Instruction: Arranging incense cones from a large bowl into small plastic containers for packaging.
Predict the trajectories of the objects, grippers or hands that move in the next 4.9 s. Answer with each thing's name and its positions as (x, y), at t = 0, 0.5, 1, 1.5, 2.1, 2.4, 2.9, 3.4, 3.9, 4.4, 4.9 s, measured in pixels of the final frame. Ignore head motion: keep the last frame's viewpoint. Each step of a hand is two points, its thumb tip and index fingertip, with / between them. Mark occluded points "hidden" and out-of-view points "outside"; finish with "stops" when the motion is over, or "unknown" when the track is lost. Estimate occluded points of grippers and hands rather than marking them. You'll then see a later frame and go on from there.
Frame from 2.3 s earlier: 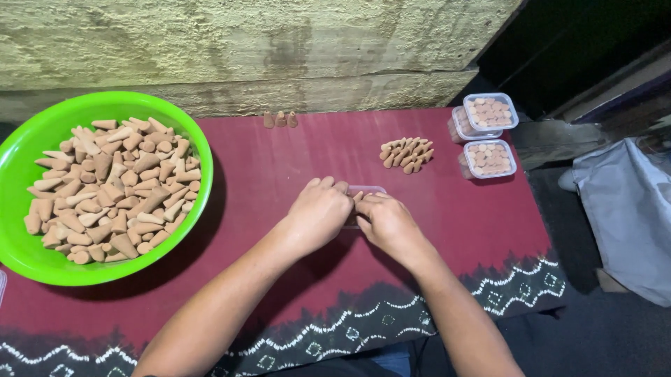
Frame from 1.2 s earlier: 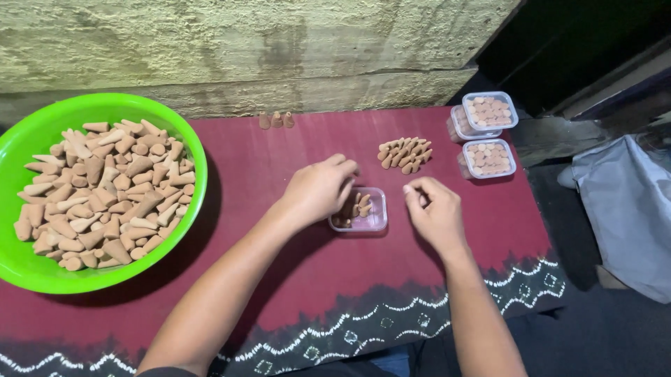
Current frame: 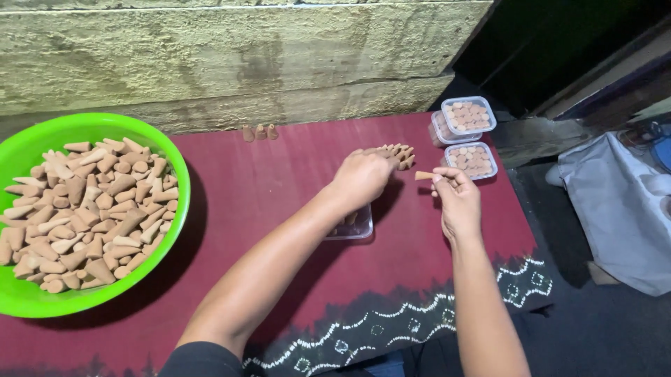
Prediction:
tan incense cone: (424, 176) (375, 218) (353, 218) hidden hidden hidden hidden hidden hidden hidden hidden
tan incense cone: hidden hidden hidden hidden hidden hidden hidden (411, 165) (411, 165) (414, 167) (413, 182)
tan incense cone: hidden hidden hidden hidden hidden hidden hidden hidden hidden (371, 166) (327, 179)
left hand: (389, 170)/(395, 168) (334, 208)/(335, 204) (338, 221)/(346, 220) (344, 220)/(349, 219) (342, 214)/(340, 213) (307, 179)/(314, 175) (285, 176)/(293, 155) (285, 168)/(291, 155) (369, 170)/(370, 161) (367, 172)/(368, 168) (317, 177)/(318, 173)
right hand: (434, 180)/(436, 171) (387, 223)/(385, 210) (359, 230)/(355, 225) (362, 233)/(361, 229) (363, 223)/(359, 219) (405, 189)/(401, 199) (426, 175)/(427, 156) (416, 178)/(414, 157) (419, 174)/(419, 158) (420, 173)/(422, 168) (419, 187)/(419, 175)

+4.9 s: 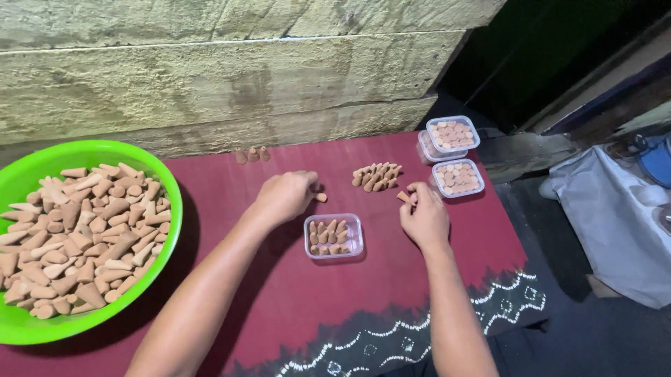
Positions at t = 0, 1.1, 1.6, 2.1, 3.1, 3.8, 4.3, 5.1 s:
tan incense cone: (405, 198) (356, 219) stops
tan incense cone: (320, 197) (305, 188) (305, 189) (305, 189) (359, 227) (354, 229) stops
left hand: (309, 195)/(311, 192) (305, 197)/(307, 184) (305, 198)/(307, 186) (305, 198)/(308, 185) (339, 230)/(339, 225) (335, 240)/(333, 235) (333, 232)/(331, 225) (368, 184)/(375, 174)
right hand: (410, 203)/(410, 191) (353, 223)/(351, 213) (352, 227)/(355, 221) (357, 227)/(357, 221) (366, 232)/(367, 224) (357, 236)/(360, 235) (364, 228)/(365, 229) (397, 186)/(398, 179)

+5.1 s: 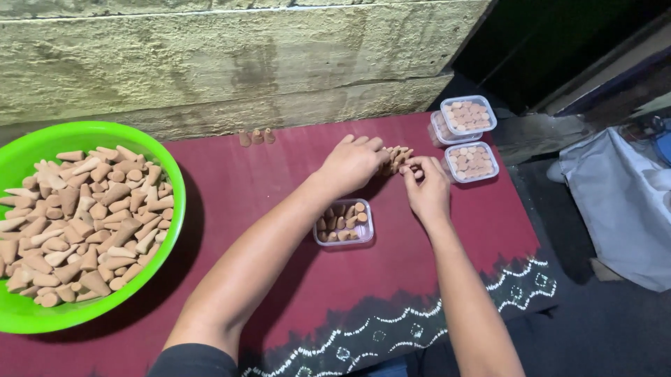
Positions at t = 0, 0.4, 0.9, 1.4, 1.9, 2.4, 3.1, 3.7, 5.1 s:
tan incense cone: (405, 169) (409, 195) (384, 201) (385, 200) (390, 197) (401, 193) (382, 209) (375, 219) (364, 233)
tan incense cone: hidden hidden hidden (368, 161) (344, 171) stops
tan incense cone: hidden hidden hidden hidden (352, 138) (297, 166) hidden hidden hidden
left hand: (376, 168)/(383, 157) (368, 173)/(368, 163) (332, 168)/(332, 163) (364, 157)/(367, 154) (358, 139)/(363, 134) (294, 164)/(301, 152) (346, 233)/(352, 225) (357, 239)/(361, 230) (357, 231)/(361, 226)
right hand: (406, 171)/(408, 164) (417, 190)/(405, 182) (391, 203)/(386, 194) (389, 206)/(387, 198) (394, 203)/(392, 193) (405, 197)/(402, 177) (391, 213)/(389, 199) (377, 223)/(376, 210) (364, 238)/(364, 234)

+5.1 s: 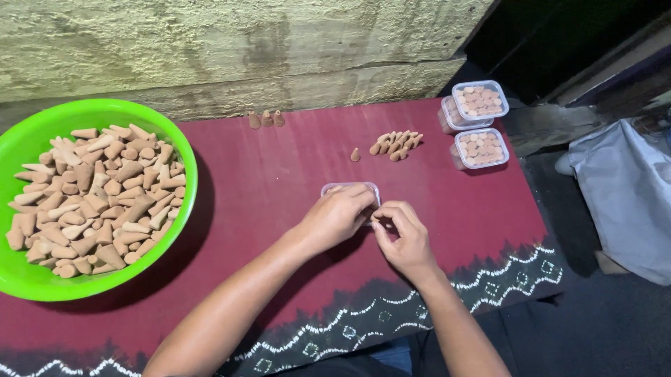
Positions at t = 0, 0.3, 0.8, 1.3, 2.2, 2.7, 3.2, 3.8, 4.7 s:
tan incense cone: (355, 154) (355, 154) (355, 154) (355, 154) (355, 154) (355, 154) (356, 155) (334, 152) hidden
tan incense cone: hidden hidden hidden hidden hidden (405, 154) (405, 154) (417, 160) (349, 191)
left hand: (367, 215)/(371, 210) (361, 216)/(368, 210) (359, 215)/(366, 214) (352, 199)/(353, 192) (359, 208)/(370, 191) (357, 202)/(361, 187) (350, 156)/(355, 142) (338, 159)/(338, 149) (332, 206)/(334, 196)
right hand: (375, 221)/(375, 217) (374, 220)/(373, 216) (377, 221)/(374, 218) (393, 212)/(387, 211) (379, 214)/(372, 199) (390, 212)/(385, 199) (415, 163)/(413, 151) (422, 157)/(423, 152) (352, 197)/(347, 188)

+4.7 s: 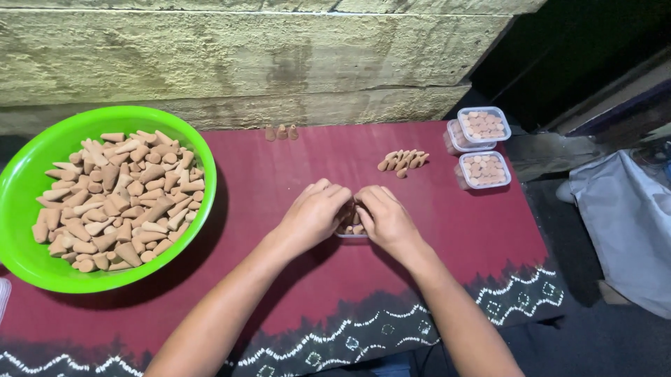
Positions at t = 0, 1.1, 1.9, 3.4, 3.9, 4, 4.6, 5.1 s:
tan incense cone: (383, 165) (383, 165) (382, 168) (326, 186) (317, 188) (326, 194) hidden hidden
left hand: (340, 217)/(342, 207) (342, 194)/(338, 189) (377, 171)/(378, 166) (325, 188)/(329, 177) (313, 190)/(320, 177) (324, 197)/(330, 180) (346, 228)/(344, 219) (343, 226)/(340, 220)
right hand: (359, 210)/(355, 201) (422, 187)/(417, 183) (413, 180)/(417, 175) (398, 193)/(391, 189) stops

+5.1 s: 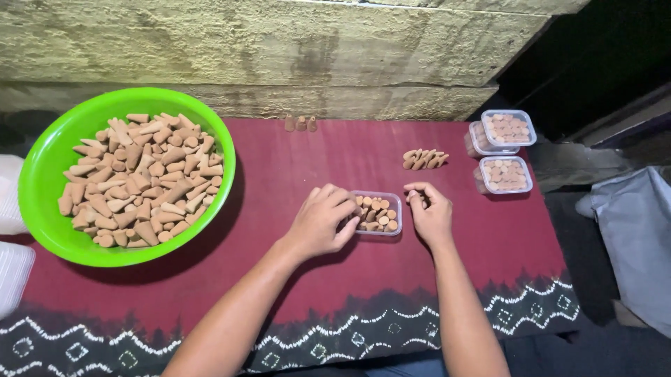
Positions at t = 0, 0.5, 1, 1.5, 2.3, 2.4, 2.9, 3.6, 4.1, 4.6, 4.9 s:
tan incense cone: hidden (410, 162) (414, 162) (363, 161) (362, 159) (361, 158) (358, 154) (364, 202) hidden hidden hidden
tan incense cone: (441, 159) (441, 159) (445, 164) (447, 189) (385, 206) (377, 206) (377, 208) hidden hidden hidden hidden
left hand: (356, 222)/(354, 216) (391, 171)/(389, 168) (410, 167)/(411, 161) (353, 170)/(352, 163) (358, 167)/(363, 155) (358, 168)/(363, 155) (358, 163)/(362, 150) (361, 207)/(366, 200) (356, 222)/(361, 221) (361, 226)/(365, 222) (368, 216)/(375, 208)
right hand: (413, 195)/(405, 189) (451, 175)/(455, 165) (444, 166)/(446, 163) (450, 187)/(452, 181) (384, 217)/(381, 209) (383, 220)/(377, 213) (407, 223)/(388, 222) (409, 225)/(395, 215) stops

